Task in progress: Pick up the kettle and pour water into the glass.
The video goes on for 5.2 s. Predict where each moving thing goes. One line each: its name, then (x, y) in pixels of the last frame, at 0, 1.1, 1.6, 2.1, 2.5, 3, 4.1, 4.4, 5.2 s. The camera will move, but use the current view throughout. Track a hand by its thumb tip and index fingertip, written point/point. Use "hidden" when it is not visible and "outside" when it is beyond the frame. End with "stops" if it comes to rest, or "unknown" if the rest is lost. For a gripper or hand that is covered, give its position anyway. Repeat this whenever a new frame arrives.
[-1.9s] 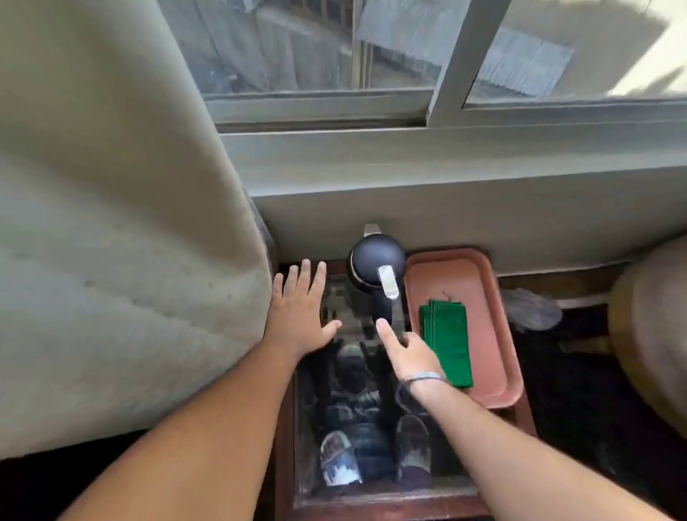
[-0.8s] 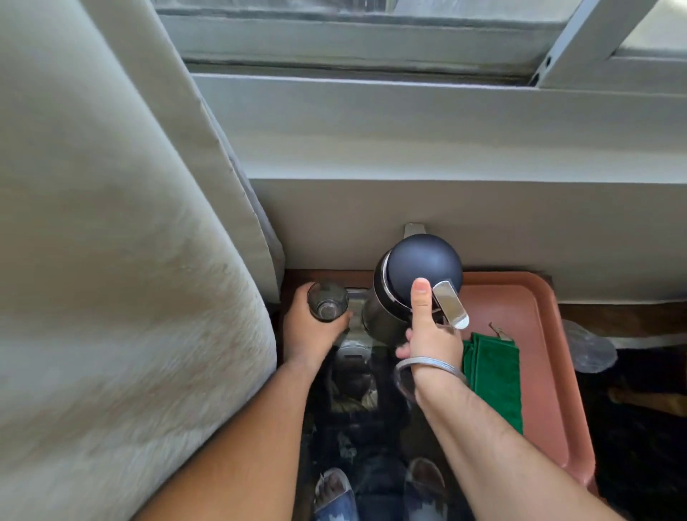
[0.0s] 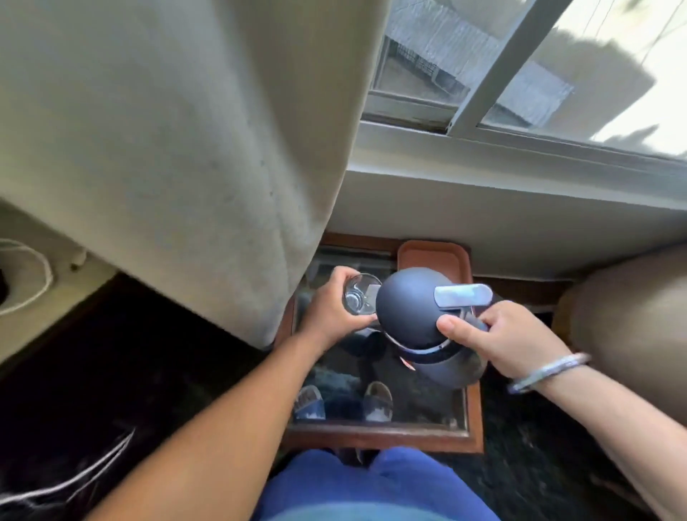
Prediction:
steel kettle with black lid: (429, 325) (553, 319) (563, 299) (544, 306) (530, 311) (536, 300) (540, 297) (526, 292) (439, 321)
clear drinking glass: (362, 294) (394, 296) (413, 291) (408, 296) (400, 299) (393, 296) (397, 297) (392, 297) (360, 307)
left hand: (376, 319)/(357, 283) (416, 325)/(388, 282) (437, 319)/(404, 274) (439, 323)/(406, 278) (430, 327)/(395, 281) (417, 324)/(382, 280) (421, 326)/(386, 279) (417, 324)/(381, 279) (385, 326)/(353, 291)
right hand: (438, 318)/(499, 350) (554, 335)/(680, 286) (567, 317)/outside (542, 354)/(661, 275) (530, 376)/(656, 275) (533, 368)/outside (560, 389)/outside (553, 358)/(664, 274) (488, 300)/(502, 344)

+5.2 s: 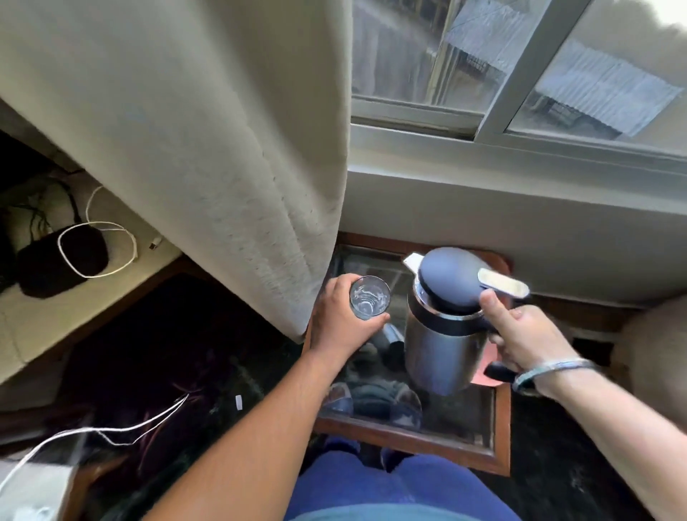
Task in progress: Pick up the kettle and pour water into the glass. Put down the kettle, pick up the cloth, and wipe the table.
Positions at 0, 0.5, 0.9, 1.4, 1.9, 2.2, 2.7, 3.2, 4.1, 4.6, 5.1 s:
steel kettle with black lid: (448, 320) (418, 356) (410, 360) (405, 357) stops
clear drinking glass: (368, 298) (345, 348) (354, 351) stops
folded green cloth: (453, 322) (453, 322) (453, 322) (453, 322) (453, 322) (455, 314) (401, 280) (378, 271) (382, 260) (358, 258) (395, 280)
left hand: (388, 317)/(362, 282) (356, 362)/(341, 335) (362, 367)/(350, 338) (363, 366)/(349, 336) (362, 314)/(358, 293) (359, 311)/(349, 286) (358, 314)/(346, 290) stops
right hand: (475, 294)/(497, 342) (436, 364)/(433, 402) (418, 380)/(412, 408) (405, 389)/(403, 404) (445, 334)/(465, 318) (441, 318)/(456, 304) (408, 287)/(402, 271) (374, 284)/(368, 266) (371, 266)/(374, 247) (349, 272)/(343, 252) (386, 293)/(387, 267)

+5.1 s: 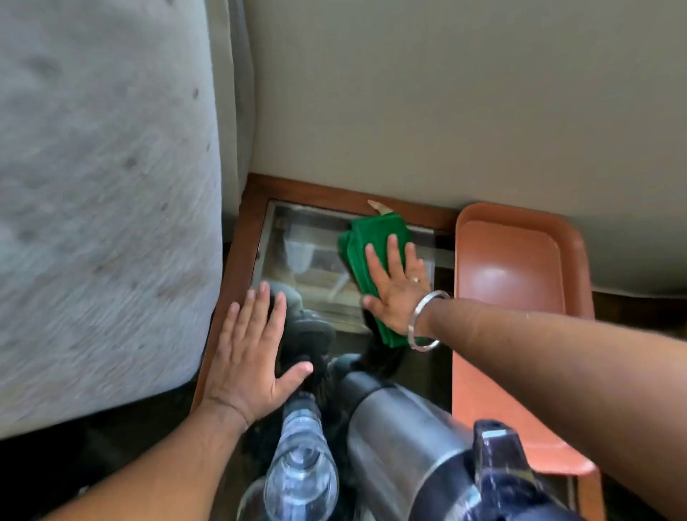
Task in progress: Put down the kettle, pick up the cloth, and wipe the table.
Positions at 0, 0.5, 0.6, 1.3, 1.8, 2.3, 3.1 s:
folded green cloth: (383, 274) (341, 340) (343, 333) (360, 266) (339, 298) (342, 323) (499, 315)
left hand: (308, 355)/(280, 294) (310, 352)/(278, 292) (309, 351)/(279, 292) (307, 351)/(275, 293) (307, 349)/(278, 292) (314, 346)/(279, 285) (353, 310)/(347, 241)
right hand: (367, 300)/(368, 249) (352, 366)/(307, 348) (358, 347)/(314, 338) (354, 297)/(333, 252) (333, 337)/(311, 288) (373, 340)/(384, 332) (519, 379)/(526, 377)

